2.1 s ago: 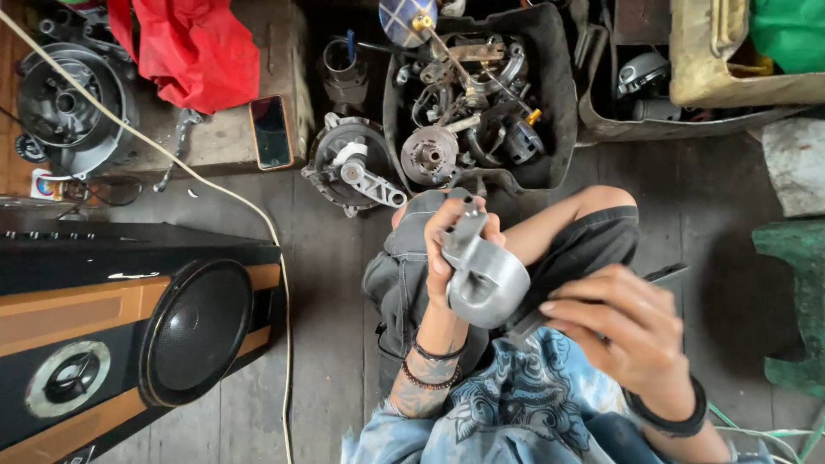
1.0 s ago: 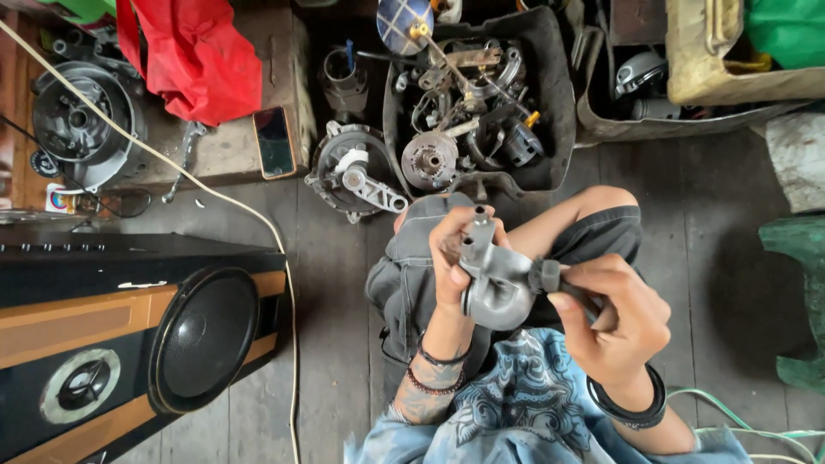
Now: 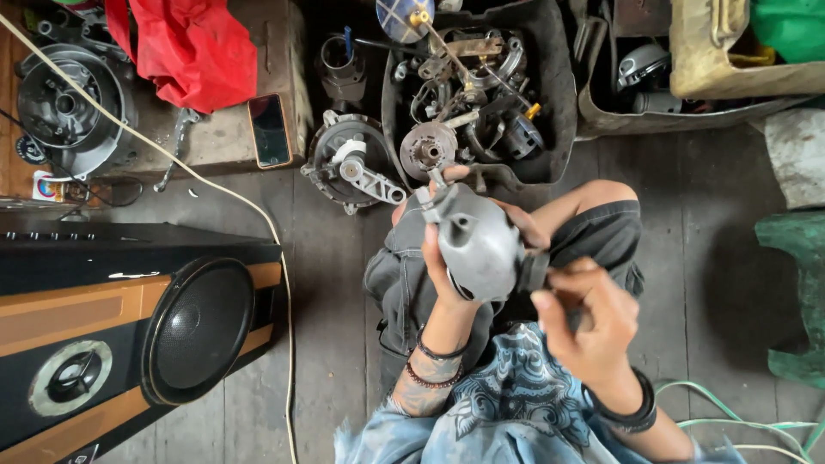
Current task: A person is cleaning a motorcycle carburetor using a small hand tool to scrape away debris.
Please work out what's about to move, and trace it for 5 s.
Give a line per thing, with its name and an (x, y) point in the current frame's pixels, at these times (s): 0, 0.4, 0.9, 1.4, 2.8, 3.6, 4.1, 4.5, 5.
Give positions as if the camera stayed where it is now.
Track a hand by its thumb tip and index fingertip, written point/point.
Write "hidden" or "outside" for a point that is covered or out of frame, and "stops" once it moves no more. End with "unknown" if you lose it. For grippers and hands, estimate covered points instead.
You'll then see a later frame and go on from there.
silver metal carburetor part: (474, 244) (491, 235) (492, 242) (495, 218) (499, 236) (497, 235) (487, 234) stops
small black cleaning brush: (554, 284) (559, 309) (577, 298) (580, 266) (569, 274) (556, 247) (541, 242) (544, 244) (534, 236)
left hand: (428, 227)/(460, 165) (465, 245)/(449, 169) (494, 264)/(491, 200) (460, 240)/(473, 162) (526, 267)/(482, 207) (521, 259)/(462, 230) (515, 256)/(454, 233) (516, 255)/(457, 225) (506, 266)/(454, 220)
right hand: (539, 290)/(553, 285) (536, 302)/(555, 299) (552, 294)/(567, 289) (560, 254)/(566, 249) (554, 280)/(584, 259) (548, 247)/(564, 215) (535, 250)/(548, 221) (536, 248)/(556, 222) (527, 246)/(538, 215)

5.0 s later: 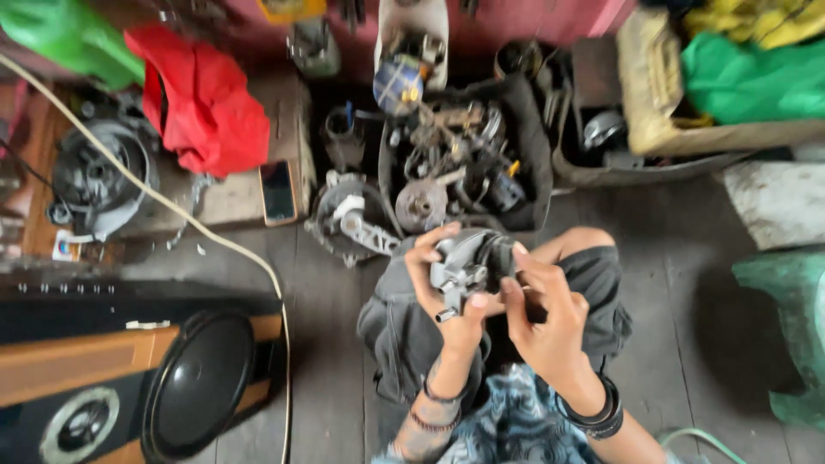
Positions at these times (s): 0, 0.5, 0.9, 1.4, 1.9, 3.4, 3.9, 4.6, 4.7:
silver metal carburetor part: (469, 267) (474, 270) (462, 320) (479, 297) (478, 297) (476, 314) (474, 314) (467, 313) (461, 312)
small black cleaning brush: (517, 271) (531, 277) (509, 333) (533, 294) (535, 305) (537, 323) (531, 346) (524, 360) (526, 348)
left hand: (488, 297)/(443, 258) (508, 309)/(454, 252) (478, 364)/(452, 321) (527, 329)/(495, 262) (523, 314)/(484, 260) (511, 334)/(480, 281) (503, 335)/(472, 283) (473, 343)/(451, 281) (463, 342)/(442, 280)
right hand: (512, 281)/(518, 252) (525, 286)/(529, 252) (517, 352)/(515, 317) (539, 303)/(525, 276) (534, 315)/(532, 283) (527, 325)/(526, 296) (523, 350)/(523, 324) (531, 373)/(522, 354) (543, 365)/(523, 333)

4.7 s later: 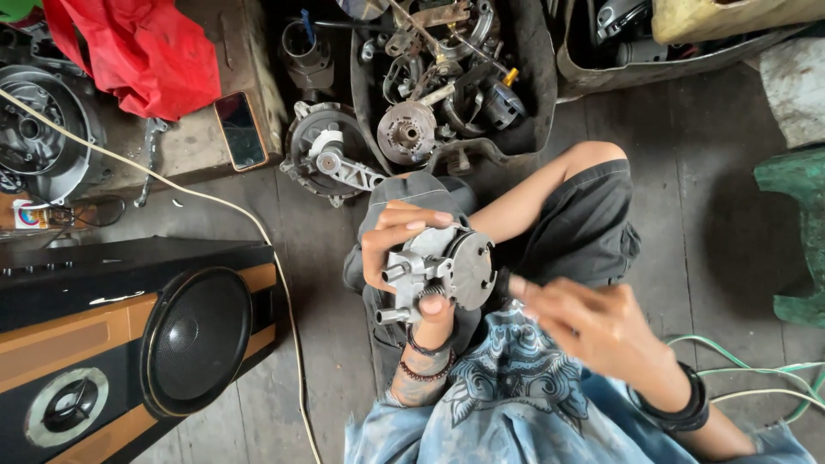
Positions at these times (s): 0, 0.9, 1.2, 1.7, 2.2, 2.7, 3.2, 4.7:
silver metal carburetor part: (441, 269) (437, 271) (435, 274) (436, 274) (443, 278) (442, 270) (459, 227) (452, 271)
small black cleaning brush: (521, 293) (554, 259) (556, 265) (554, 258) (555, 245) (567, 238) (573, 286) (550, 258)
left hand: (442, 307)/(417, 231) (438, 320)/(428, 231) (429, 319)/(426, 235) (431, 326)/(424, 236) (452, 318)/(440, 234) (454, 320)/(421, 230) (452, 292)/(452, 193) (518, 314)/(424, 256)
right hand: (539, 307)/(517, 277) (523, 262)/(509, 271) (526, 271)/(508, 277) (522, 255)/(508, 269) (519, 248)/(504, 260) (543, 236)/(538, 230) (491, 268)/(500, 228) (540, 259)/(543, 261)

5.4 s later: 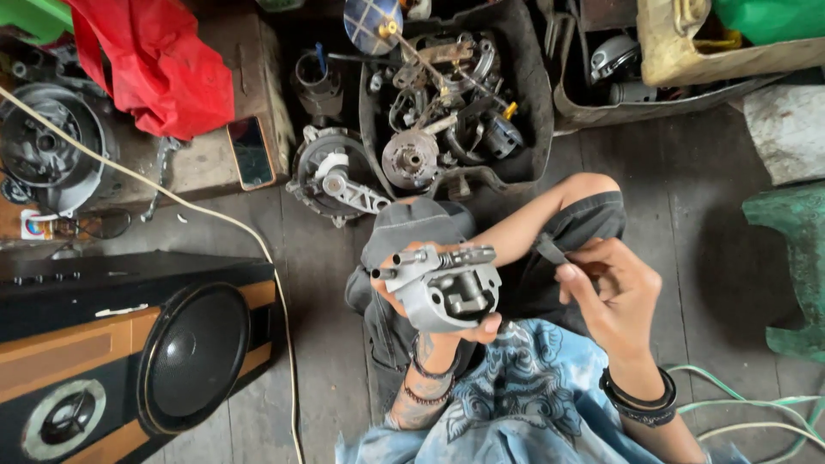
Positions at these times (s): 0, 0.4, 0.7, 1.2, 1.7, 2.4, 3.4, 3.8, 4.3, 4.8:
silver metal carburetor part: (446, 286) (449, 288) (446, 293) (443, 288) (451, 292) (471, 291) (477, 283) stops
small black cleaning brush: (569, 266) (533, 273) (527, 282) (565, 246) (574, 183) (562, 214) (593, 232) (589, 219) (561, 245) (584, 227)
left hand: (511, 327)/(458, 247) (513, 330)/(464, 244) (508, 339)/(463, 246) (501, 339)/(465, 239) (477, 345)/(452, 231) (485, 350)/(476, 238) (508, 333)/(474, 225) (501, 343)/(480, 237) (497, 342)/(476, 237) (511, 335)/(479, 234)
right hand: (564, 261)/(565, 262) (519, 265)/(531, 270) (521, 289)/(535, 283) (557, 248)/(570, 242) (546, 204)/(556, 188) (527, 256)/(549, 233) (532, 253)/(565, 237) (536, 244)/(569, 228) (531, 280)/(553, 255) (531, 254)/(567, 238)

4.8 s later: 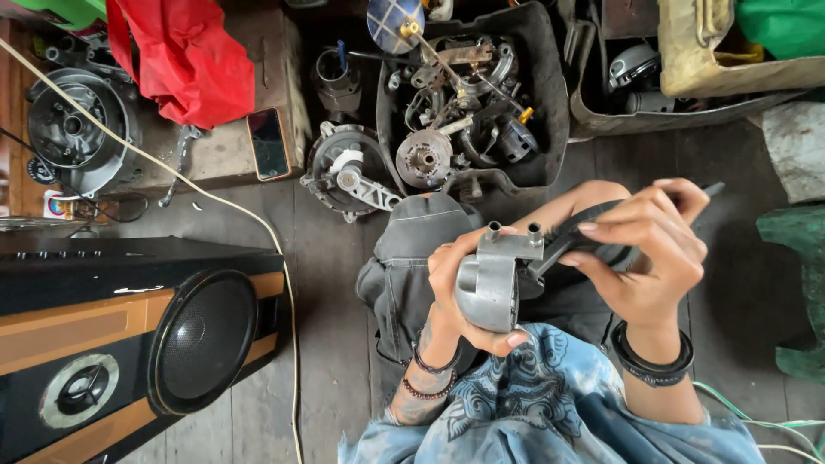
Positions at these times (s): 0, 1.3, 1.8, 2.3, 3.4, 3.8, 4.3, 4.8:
silver metal carburetor part: (495, 281) (496, 274) (500, 271) (499, 268) (473, 275) (490, 269) (505, 261) (510, 270)
small black cleaning brush: (606, 228) (578, 249) (573, 271) (562, 283) (604, 261) (559, 260) (561, 250) (566, 254)
left hand: (527, 331)/(500, 230) (533, 323)/(477, 221) (556, 318)/(480, 233) (556, 312)/(468, 229) (446, 302)/(487, 206) (443, 263)/(496, 215) (460, 274)/(494, 212) (465, 276)/(491, 225)
right hand: (550, 253)/(587, 239) (545, 263)/(573, 249) (555, 259)/(563, 270) (548, 269)/(569, 288) (598, 262)/(606, 248) (550, 257)/(562, 268) (559, 252)/(568, 270) (567, 259)/(568, 280)

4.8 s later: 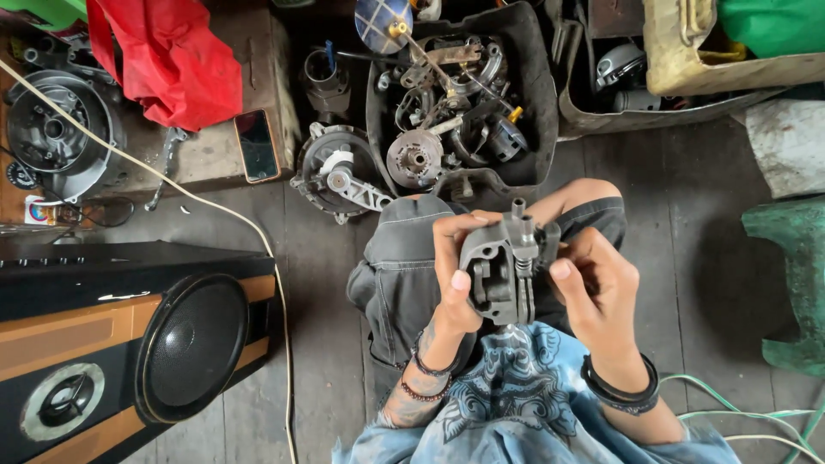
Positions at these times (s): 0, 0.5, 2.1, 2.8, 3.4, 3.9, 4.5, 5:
silver metal carburetor part: (500, 268) (476, 267) (456, 256) (502, 243) (499, 255) (469, 269) (471, 262) (490, 243)
small black cleaning brush: (556, 251) (537, 284) hidden (551, 281) (553, 278) (549, 294) (525, 295) (535, 295)
left hand: (455, 274)/(481, 223) (433, 270)/(464, 207) (412, 244)/(452, 208) (482, 230)/(485, 205) (470, 248)/(466, 196) (427, 257)/(456, 203) (437, 262)/(471, 211) (445, 244)/(480, 217)
right hand: (557, 256)/(557, 277) (532, 287)/(542, 293) outside (543, 275)/(557, 276) (538, 284)/(554, 269) (549, 305)/(552, 278) (524, 305)/(528, 276) (535, 302)/(540, 274)

